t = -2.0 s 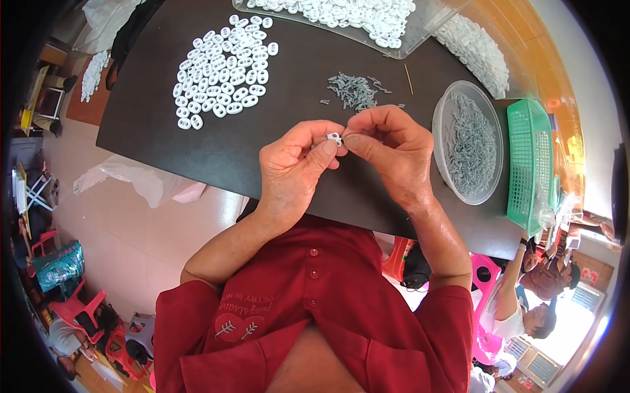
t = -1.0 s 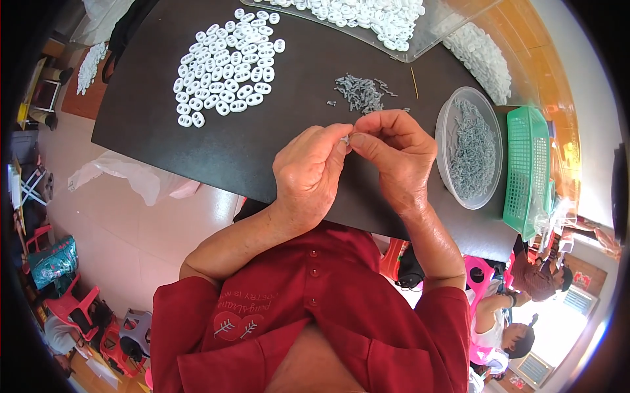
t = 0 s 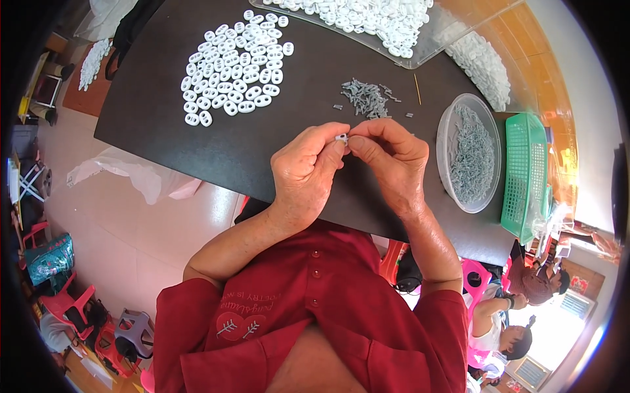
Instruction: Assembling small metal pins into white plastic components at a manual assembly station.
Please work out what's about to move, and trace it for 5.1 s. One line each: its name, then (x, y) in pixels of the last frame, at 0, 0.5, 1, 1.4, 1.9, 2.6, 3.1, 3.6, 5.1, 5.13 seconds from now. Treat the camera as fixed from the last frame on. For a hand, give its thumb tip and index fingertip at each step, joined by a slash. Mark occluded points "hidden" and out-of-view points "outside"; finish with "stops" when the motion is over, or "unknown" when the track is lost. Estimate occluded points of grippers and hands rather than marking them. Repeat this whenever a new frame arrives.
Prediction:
small white two-hole plastic insert: (342, 139) (324, 142) (316, 135) (320, 142) (321, 149) (318, 151) (317, 143) hidden (333, 149) (335, 149)
white oval two-hole plastic shell: hidden hidden hidden hidden (345, 45) (345, 45) (345, 45) (344, 47) (360, 150) (359, 151)
small grey metal pin: (344, 140) (335, 142) (326, 134) (329, 141) (331, 148) (327, 150) (327, 142) hidden (342, 147) (344, 147)
left hand: (341, 143)/(345, 128) (322, 148)/(329, 133) (315, 139)/(322, 126) (317, 146)/(324, 133) (319, 153)/(327, 139) (316, 154)/(322, 141) (316, 148)/(322, 131) unknown
right hand: (355, 143)/(353, 135) (390, 132)/(388, 119) (386, 59)/(385, 50) (377, 32)/(368, 21) (381, 35)/(370, 27) (376, 57)/(375, 50) (386, 68)/(382, 59) (350, 51)/(349, 46) (357, 158)/(356, 146) (357, 159)/(357, 147)

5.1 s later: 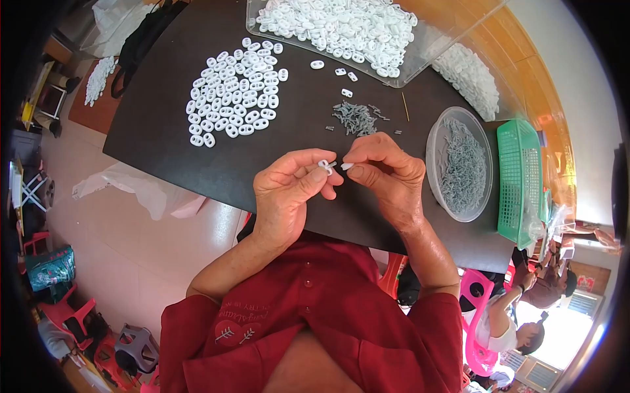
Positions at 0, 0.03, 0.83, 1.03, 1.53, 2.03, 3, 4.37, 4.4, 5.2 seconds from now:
small white two-hole plastic insert: (325, 166) (327, 166) (328, 172) (327, 173) (325, 171) (323, 173) (326, 174) (333, 174) (333, 173) (339, 180)
white oval two-hole plastic shell: (348, 166) (347, 167) (345, 173) (345, 170) (349, 164) (341, 166) (332, 169) (340, 172) (340, 172) (344, 177)
left hand: (321, 168)/(330, 153) (322, 167)/(331, 153) (324, 173)/(331, 161) (323, 176)/(330, 164) (323, 177)/(328, 162) (322, 178)/(325, 164) (325, 179)/(327, 165) (330, 178)/(335, 156) (331, 180)/(336, 156) (336, 185)/(341, 160)
right hand: (348, 174)/(346, 162) (348, 174)/(346, 163) (349, 182)/(349, 159) (347, 180)/(347, 157) (355, 168)/(353, 151) (350, 168)/(348, 153) (342, 175)/(338, 162) (342, 186)/(346, 165) (343, 187)/(346, 165) (342, 189)/(349, 169)

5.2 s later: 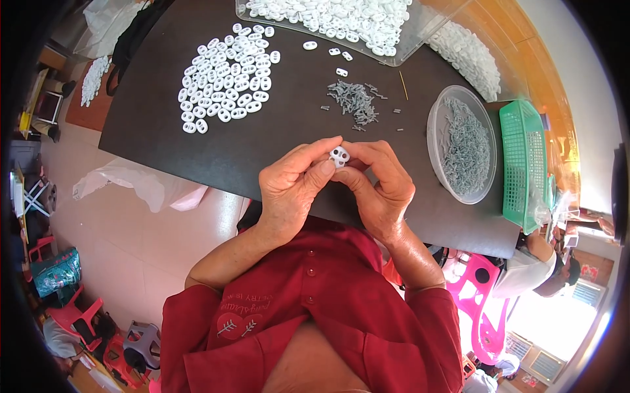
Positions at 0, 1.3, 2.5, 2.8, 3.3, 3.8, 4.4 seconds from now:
white oval two-hole plastic shell: (340, 155) (330, 161) (326, 166) (327, 166) (326, 162) (331, 157) (401, 159)
left hand: (332, 165)/(336, 139) (321, 163)/(326, 147) (319, 168)/(321, 153) (319, 168)/(321, 153) (317, 162)/(323, 150) (319, 159)/(328, 143) (363, 199)/(372, 172)
right hand: (339, 170)/(345, 148) (329, 166)/(337, 150) (326, 171)/(332, 154) (322, 173)/(333, 154) (327, 164)/(335, 149) (331, 160)/(339, 148) (401, 165)/(412, 157)

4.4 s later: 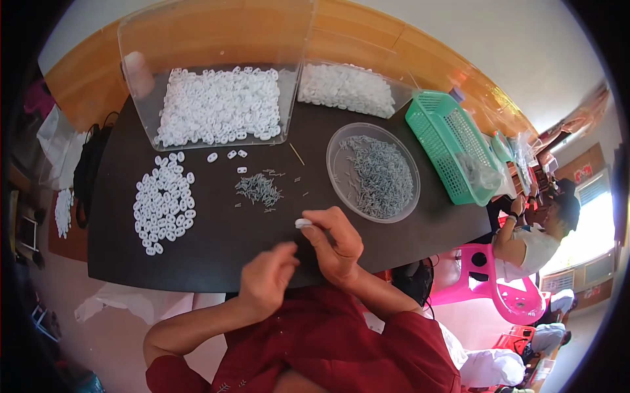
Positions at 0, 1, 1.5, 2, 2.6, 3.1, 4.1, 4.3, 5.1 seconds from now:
small grey metal pin: hidden hidden hidden hidden (278, 147) (279, 147) (269, 212) stops
left hand: (291, 266)/(289, 243) (330, 284)/(336, 277) (328, 285)/(331, 279) (328, 288)/(332, 282) (328, 287)/(333, 280) (327, 287)/(333, 281) (258, 223)/(257, 218) (254, 220)/(257, 223) (228, 156)/(227, 156)
right hand: (307, 227)/(309, 218) (327, 116)/(325, 111) (305, 157)/(285, 150) (297, 159)/(277, 150) (292, 132)/(300, 133) (284, 149)/(282, 143) (276, 210)/(277, 205) (263, 227)/(263, 223) (275, 208)/(276, 204)

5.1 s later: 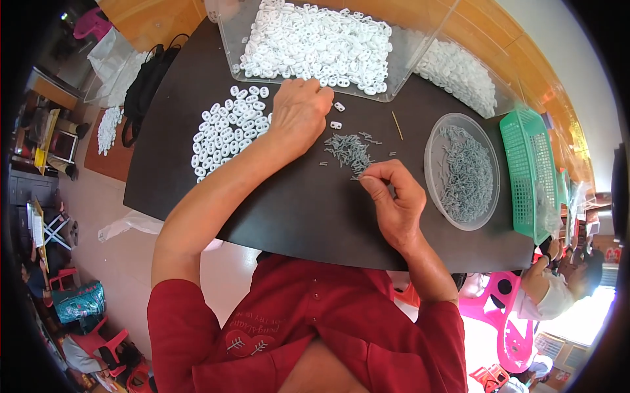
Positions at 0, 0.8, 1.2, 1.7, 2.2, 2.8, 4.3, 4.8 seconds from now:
small grey metal pin: (358, 177) (365, 165) (341, 182) (338, 182) (335, 182) (333, 187) (329, 178) (326, 177)
left hand: (324, 105)/(324, 105) (332, 141)/(332, 132) (327, 184)/(331, 167) (329, 181)/(328, 175) (325, 185)/(326, 178) (325, 186)/(326, 183) (318, 179)/(322, 172) (318, 179)/(322, 172)
right hand: (368, 178)/(370, 175) (372, 170)/(373, 167) (350, 184)/(350, 180) (345, 183)/(346, 179) (340, 184)/(341, 179) (337, 183)/(337, 182) (337, 176)/(332, 175) (336, 175)/(332, 172)

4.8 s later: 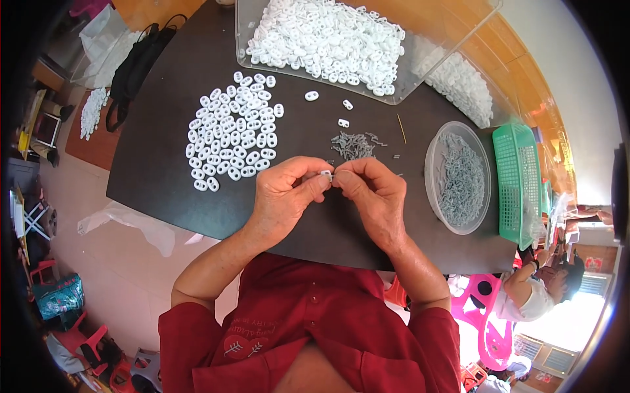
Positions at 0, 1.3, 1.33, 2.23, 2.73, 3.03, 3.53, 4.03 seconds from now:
white oval two-hole plastic shell: (311, 95) (311, 95) (310, 97) (342, 159) (353, 176) (351, 172) (342, 173) (337, 173)
small grey metal pin: (333, 175) (328, 164) (328, 165) (328, 162) (336, 175) (339, 179) (333, 178) (331, 178)
left hand: (326, 177)/(330, 170) (315, 166)/(320, 161) (315, 165)/(320, 161) (313, 163)/(319, 157) (324, 181)/(328, 172) (329, 185)/(330, 172) (324, 185)/(326, 173) (325, 185)/(326, 174)
right hand: (345, 174)/(341, 171) (324, 96)/(320, 90) (320, 95)/(315, 90) (347, 154)/(339, 144) (359, 172)/(353, 165) (358, 168)/(352, 161) (349, 171)/(344, 163) (345, 173)/(343, 164)

